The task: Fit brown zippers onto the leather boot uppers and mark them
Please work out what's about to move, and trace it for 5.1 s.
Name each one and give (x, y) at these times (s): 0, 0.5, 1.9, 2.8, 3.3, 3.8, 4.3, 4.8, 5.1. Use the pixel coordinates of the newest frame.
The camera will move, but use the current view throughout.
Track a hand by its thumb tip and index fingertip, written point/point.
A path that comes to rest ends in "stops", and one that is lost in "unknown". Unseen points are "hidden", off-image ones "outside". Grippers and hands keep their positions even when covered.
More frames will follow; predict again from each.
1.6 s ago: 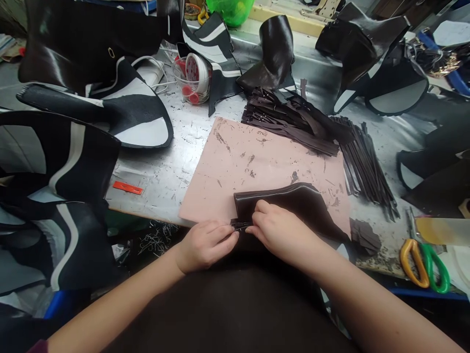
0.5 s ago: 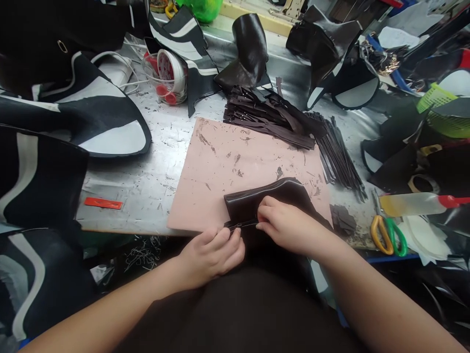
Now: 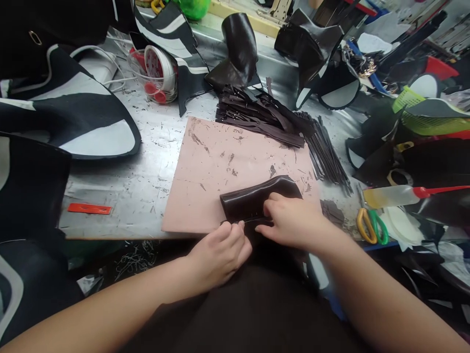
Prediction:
dark brown leather boot upper: (264, 208) (262, 208) (268, 209) (263, 206) (263, 206) (261, 204) (271, 203) (280, 214) (279, 218)
brown zipper: (250, 222) (253, 219) (262, 215) (258, 216) (260, 214) (257, 213) (256, 210) (269, 220) (267, 222)
white and yellow marking pen: hidden hidden hidden (316, 158) (316, 158) (316, 158) (316, 158) (315, 158) (401, 173)
left hand: (238, 253)/(245, 237) (245, 248)/(247, 237) (257, 246)/(265, 228) (281, 240)/(288, 223) (285, 237)/(285, 225) (283, 232)/(284, 223) (277, 245)/(292, 219) (256, 246)/(267, 232) (253, 249)/(263, 234)
right hand: (261, 223)/(267, 221) (268, 216)/(272, 222) (292, 211)/(298, 219) (293, 212)/(302, 216) (309, 212)/(317, 216) (305, 206)/(315, 210) (316, 176)/(320, 177) (315, 170)/(315, 164) (346, 177)/(330, 178)

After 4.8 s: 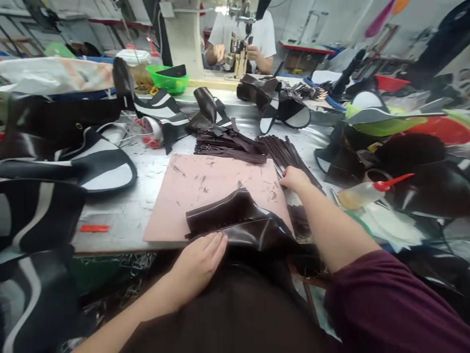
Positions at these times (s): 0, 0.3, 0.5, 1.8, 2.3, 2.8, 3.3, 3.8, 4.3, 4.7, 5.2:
dark brown leather boot upper: (239, 222) (238, 225) (235, 221) (231, 219) (227, 217) stops
brown zipper: (229, 227) (228, 230) (221, 236) (216, 230) (221, 229) (223, 228) (220, 229) stops
white and yellow marking pen: (280, 172) (303, 176) (233, 240) (227, 242) (238, 231) (237, 219) (235, 225) (233, 227) (229, 223) stops
left hand: (216, 250)/(229, 239) (215, 254)/(226, 241) (217, 256)/(225, 243) (216, 254)/(222, 246) (216, 255)/(222, 245) (220, 254)/(224, 244) (216, 253)/(223, 243) stops
right hand: (283, 182)/(283, 176) (274, 184)/(269, 187) (235, 232)/(226, 235) (223, 236)/(213, 232) (226, 225)/(217, 221) (227, 215)/(224, 219) (226, 222)/(219, 221) (226, 221)/(215, 217) (218, 224)/(217, 229) stops

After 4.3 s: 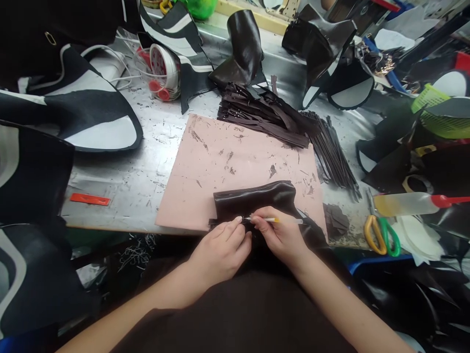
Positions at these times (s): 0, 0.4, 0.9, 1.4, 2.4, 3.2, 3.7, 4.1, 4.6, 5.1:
white and yellow marking pen: (275, 220) (273, 220) (275, 220) (274, 220) (279, 217) (280, 217) (281, 216) (282, 216) (282, 217) (307, 218)
right hand: (255, 217)/(252, 222) (255, 218)/(251, 224) (256, 219)/(253, 226) (256, 218)/(252, 223) (263, 215)/(259, 220) (263, 214)/(260, 222) (263, 215)/(260, 222) (264, 214)/(260, 221) (264, 215)/(260, 220) (286, 216)/(278, 226)

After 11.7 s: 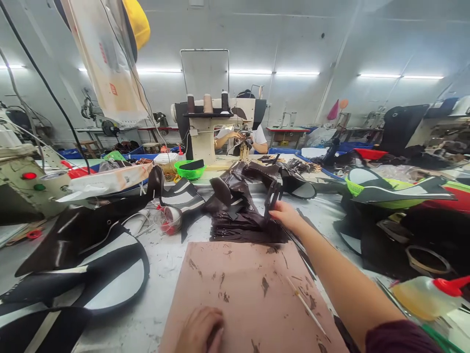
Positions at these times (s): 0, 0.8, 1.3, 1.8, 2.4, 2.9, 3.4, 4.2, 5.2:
brown zipper: (272, 201) (252, 334) outside outside outside outside outside outside outside
dark brown leather boot upper with buckle: (84, 233) (84, 233) (84, 233) (84, 233) (84, 233) (77, 239) (42, 202) (233, 297) (244, 272)
right hand: (266, 211)/(265, 209) (271, 324)/(263, 321) outside outside outside/(293, 338) unknown

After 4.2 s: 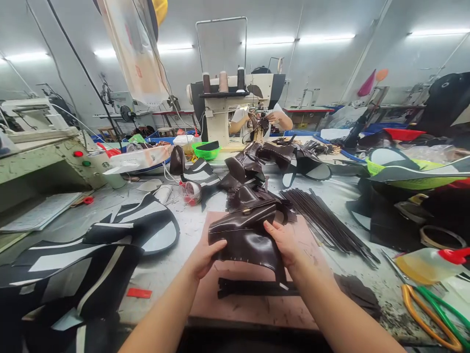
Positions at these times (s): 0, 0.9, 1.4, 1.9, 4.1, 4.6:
brown zipper: (261, 288) (254, 287) (250, 286) (240, 291) (265, 289) (272, 284)
dark brown leather boot upper with buckle: (246, 235) (256, 224) (254, 232) (253, 244) (252, 240) (253, 236)
left hand: (225, 237)/(227, 227) (252, 243)/(247, 232) (245, 257)/(241, 239) (222, 309)/(231, 299) (265, 341)/(259, 287) (275, 340)/(268, 297)
right hand: (263, 220)/(254, 222) (263, 269)/(265, 272) (249, 257)/(251, 266) (247, 274)/(254, 297) (283, 276)/(286, 274) (288, 270)/(293, 274)

